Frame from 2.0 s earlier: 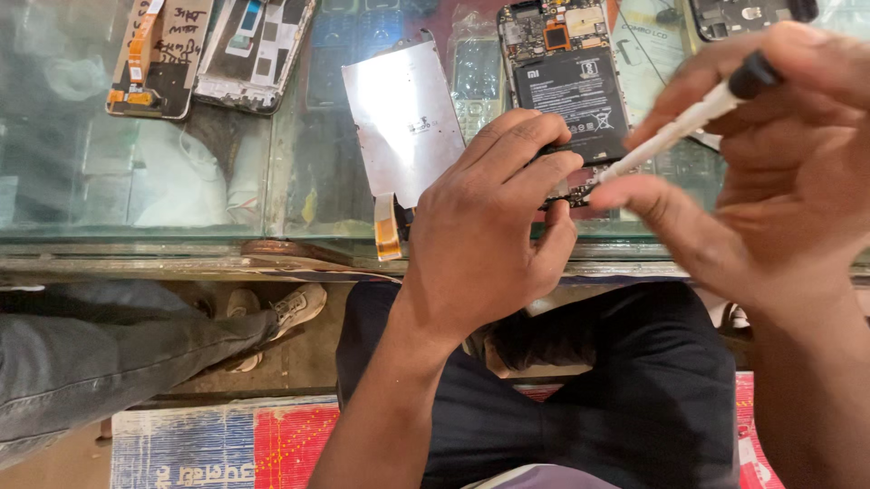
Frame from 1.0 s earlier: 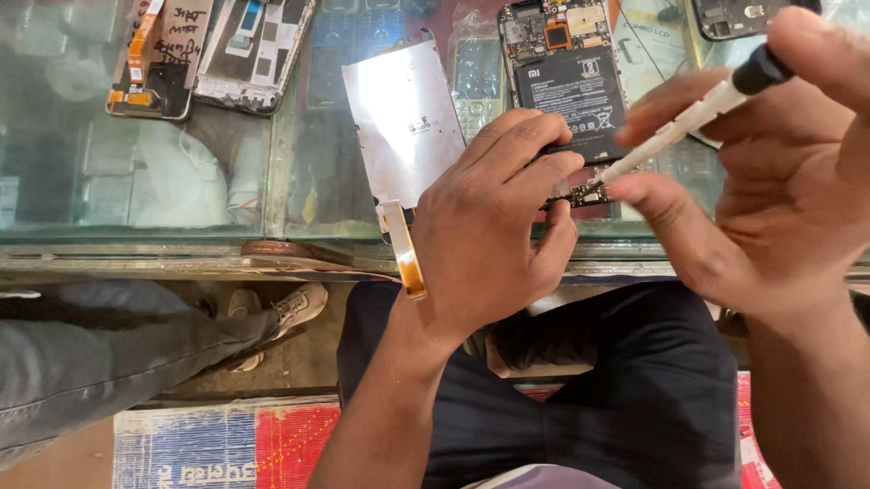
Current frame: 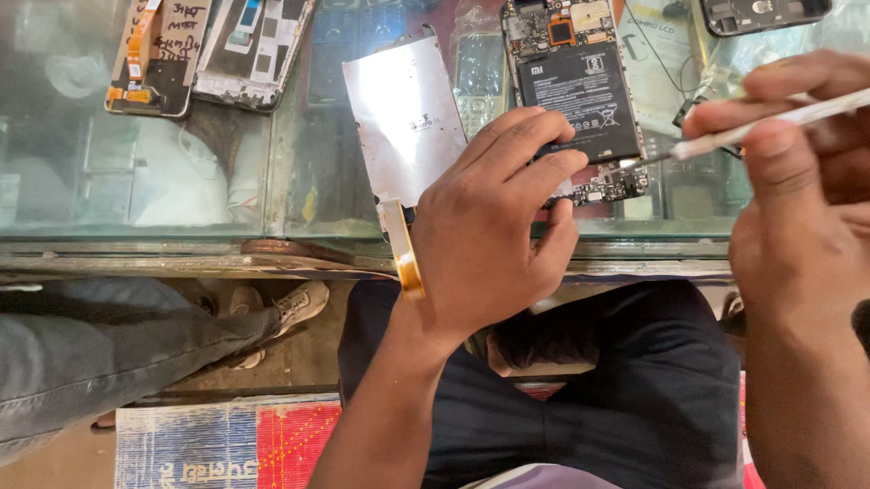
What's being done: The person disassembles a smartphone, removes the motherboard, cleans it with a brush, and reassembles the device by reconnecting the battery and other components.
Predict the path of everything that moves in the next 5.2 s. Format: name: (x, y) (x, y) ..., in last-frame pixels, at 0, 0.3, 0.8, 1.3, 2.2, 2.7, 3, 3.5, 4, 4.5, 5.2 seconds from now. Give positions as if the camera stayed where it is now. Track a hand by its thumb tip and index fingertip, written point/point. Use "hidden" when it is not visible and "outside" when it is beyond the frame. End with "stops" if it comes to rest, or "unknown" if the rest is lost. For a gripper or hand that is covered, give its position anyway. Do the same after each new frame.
white screwdriver with black cap: (768, 126) (793, 112) (809, 113) (846, 110) (697, 368) (686, 369) outside outside outside hidden hidden
left hand: (556, 204)/(576, 165) (563, 204)/(579, 175) (590, 208)/(601, 197) (580, 212)/(596, 195) (610, 367)/(607, 366) (609, 356)/(607, 345) (610, 326)/(594, 302) (580, 262)/(551, 205) (568, 266)/(549, 215) (600, 216)/(609, 175) (600, 196)/(600, 175)
right hand: (760, 128)/(767, 102) (824, 118)/(815, 104) (833, 110)/(834, 107) (837, 105)/(842, 96) (628, 368)/(634, 346) (625, 363)/(635, 348) (824, 75)/(835, 72) (796, 16)/(805, 1) (821, 4)/(822, 1) outside/(868, 18) (850, 66)/(843, 42)

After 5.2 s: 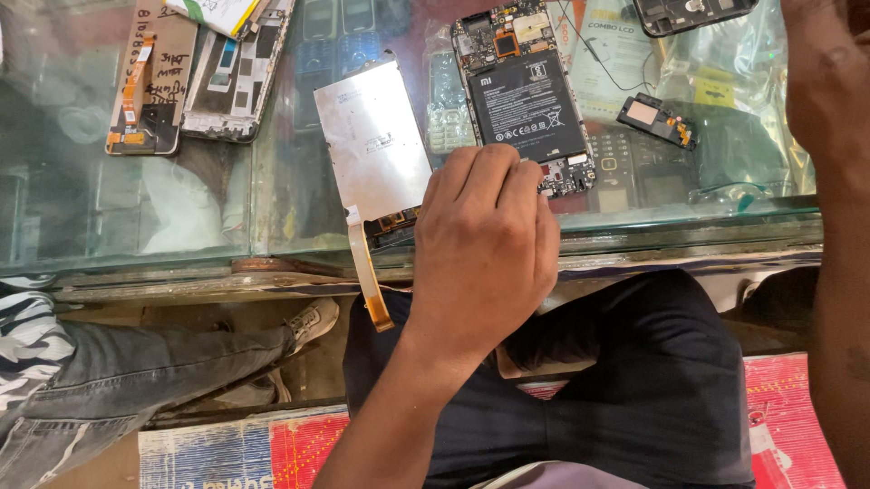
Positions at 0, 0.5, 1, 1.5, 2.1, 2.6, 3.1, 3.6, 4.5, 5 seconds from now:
white screwdriver with black cap: hidden hidden hidden hidden hidden hidden (664, 162) (656, 193) (691, 150) (693, 111)
left hand: (538, 197)/(536, 178) (543, 196)/(540, 180) (546, 196)/(536, 166) (546, 197)/(535, 170) (542, 196)/(532, 169) (540, 199)/(533, 175) (532, 213)/(526, 177) (523, 206)/(513, 177) (526, 210)/(516, 173) (524, 209)/(518, 169)
right hand: (802, 47)/(791, 25) (794, 54)/(787, 29) (796, 62)/(791, 36) (789, 67)/(786, 39) (788, 76)/(788, 46) (788, 82)/(790, 52) (624, 188)/(612, 159) (598, 174)/(662, 220) (614, 161)/(622, 153) (621, 153)/(629, 150)

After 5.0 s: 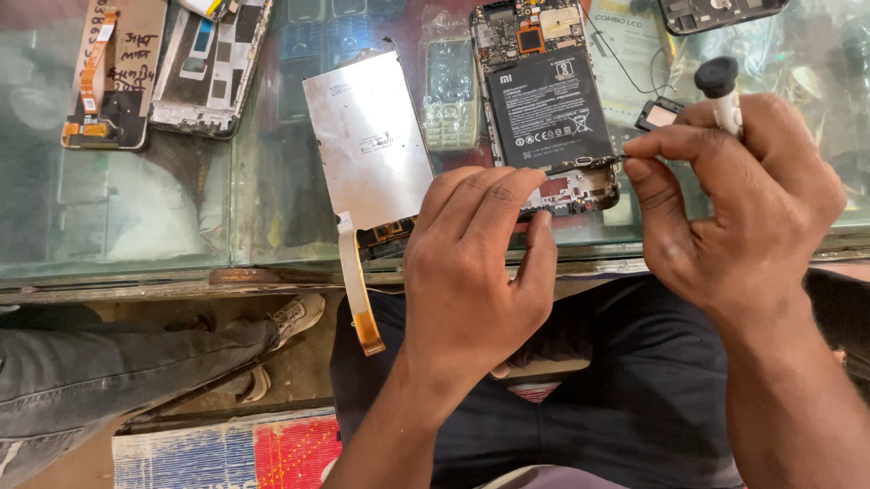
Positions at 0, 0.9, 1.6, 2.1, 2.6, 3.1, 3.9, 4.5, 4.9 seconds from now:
white screwdriver with black cap: (727, 111) (690, 188) (822, 155) (735, 188) (720, 196) (798, 168) (752, 249) (755, 242) (755, 242)
small black circuit board: (585, 163) hidden (599, 190) (599, 190) (599, 190) (599, 190) (599, 190) (599, 190) (599, 202)
left hand: (536, 216)/(532, 173) (587, 187)/(581, 193) (585, 219)/(587, 190) (581, 222)/(585, 189) (581, 223)/(585, 191) (581, 215)/(585, 185) (567, 215)/(565, 185) (567, 213)/(566, 186) (563, 186)/(565, 167)
right hand: (641, 155)/(652, 153) (632, 210)/(644, 196) (777, 151)/(774, 147) (689, 189)/(737, 192) (672, 190)/(708, 210) (766, 174)/(808, 151) (658, 198)/(727, 217) stops

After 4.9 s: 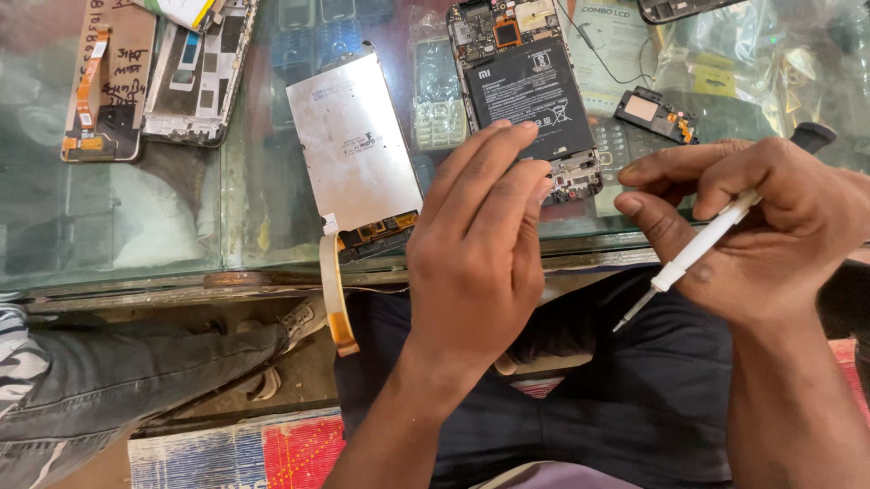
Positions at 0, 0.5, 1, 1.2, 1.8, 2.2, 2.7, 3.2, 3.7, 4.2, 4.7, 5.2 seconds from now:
white screwdriver with black cap: (716, 230) (743, 249) (701, 248) (700, 251) (788, 137) (820, 96) (726, 51) stops
small black circuit board: (574, 195) (572, 210) (587, 198) (581, 198) (512, 197) (563, 106) (536, 135) (554, 116) (549, 132) (556, 133) (556, 132) (542, 134)
white toothbrush: hidden hidden hidden hidden hidden hidden outside (745, 201) (642, 285) (656, 278) (634, 302) (625, 288)
left hand: (540, 180)/(540, 161) (522, 224)/(526, 203) (534, 204)/(534, 170) (555, 224)/(544, 178) (494, 211)/(486, 177) (539, 128)/(540, 90) (516, 137)/(513, 122) (520, 115)/(527, 94) (537, 136)/(518, 136) (539, 144)/(523, 139) (538, 144)/(525, 134) (529, 132)/(542, 84)
right hand: (637, 184)/(703, 202) (644, 198)/(677, 148) (626, 195)/(648, 153) (629, 189)/(644, 148) (817, 139)/(792, 121) (800, 119)/(833, 151) (747, 121)/(795, 103) (713, 259)/(732, 234) (657, 328)/(656, 288) (644, 366)/(648, 315) (662, 339)/(662, 303) (654, 325)/(651, 296)

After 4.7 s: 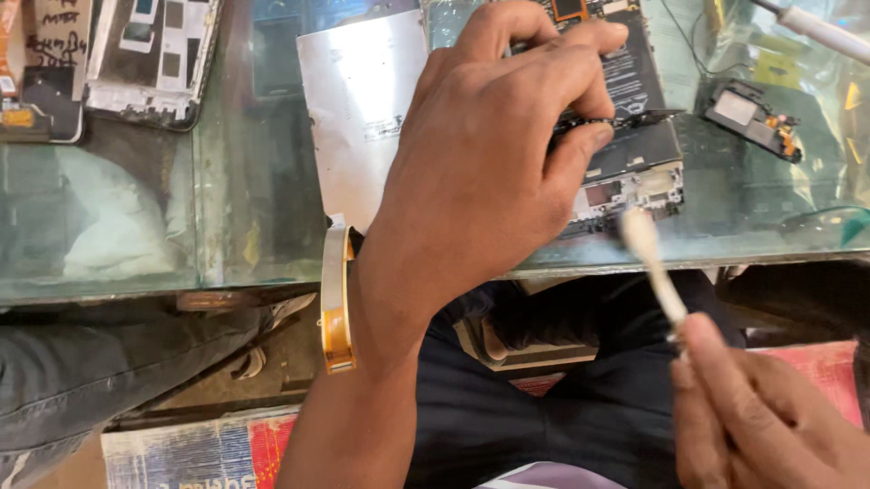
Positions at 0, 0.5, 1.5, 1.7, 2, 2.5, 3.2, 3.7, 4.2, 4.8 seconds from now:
small black circuit board: (629, 120) (611, 121) (615, 89) (610, 90) (614, 89) (620, 86) (605, 85) (614, 78) (610, 87) (608, 101)
white toothbrush: (676, 312) (675, 301) (726, 264) (705, 268) (671, 283) (595, 296) (667, 266) (708, 264) (702, 275) (707, 291)
left hand: (599, 133)/(587, 120) (591, 118)/(618, 55) (582, 109)/(582, 95) (580, 109)/(575, 100) (583, 106)/(572, 99) (585, 110)/(577, 101) (576, 103)/(571, 100) (578, 106)/(575, 95) (582, 102)/(583, 92) (583, 112)/(575, 110)
right hand: (706, 354)/(713, 318) (705, 344)/(711, 314) (699, 311)/(725, 273) (703, 316)/(724, 266) (664, 329)/(683, 301) (637, 326)/(645, 292) (696, 306)/(714, 263) (690, 317)/(708, 282) (714, 321)/(735, 279) (700, 325)/(707, 289)

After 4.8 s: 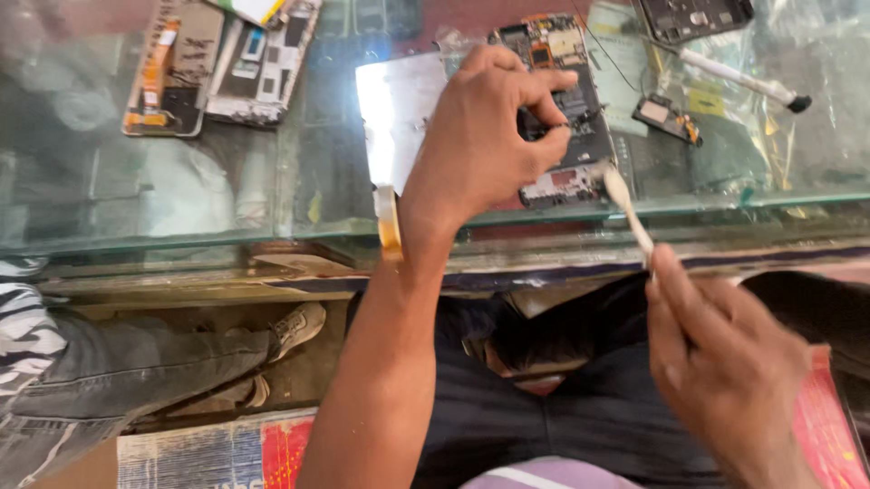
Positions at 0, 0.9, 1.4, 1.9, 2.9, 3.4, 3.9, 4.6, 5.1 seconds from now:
white toothbrush: (648, 249) (640, 278) (640, 252) (668, 246) (573, 282) (612, 264) (620, 251) (637, 249) (614, 255)
right hand: (648, 279)/(646, 244) (655, 309)/(663, 268) (633, 297)/(638, 259) (653, 285)/(664, 248) (587, 313)/(582, 276) (615, 299)/(619, 257) (613, 305)/(617, 258) (630, 292)/(641, 250) (636, 278)/(643, 236)

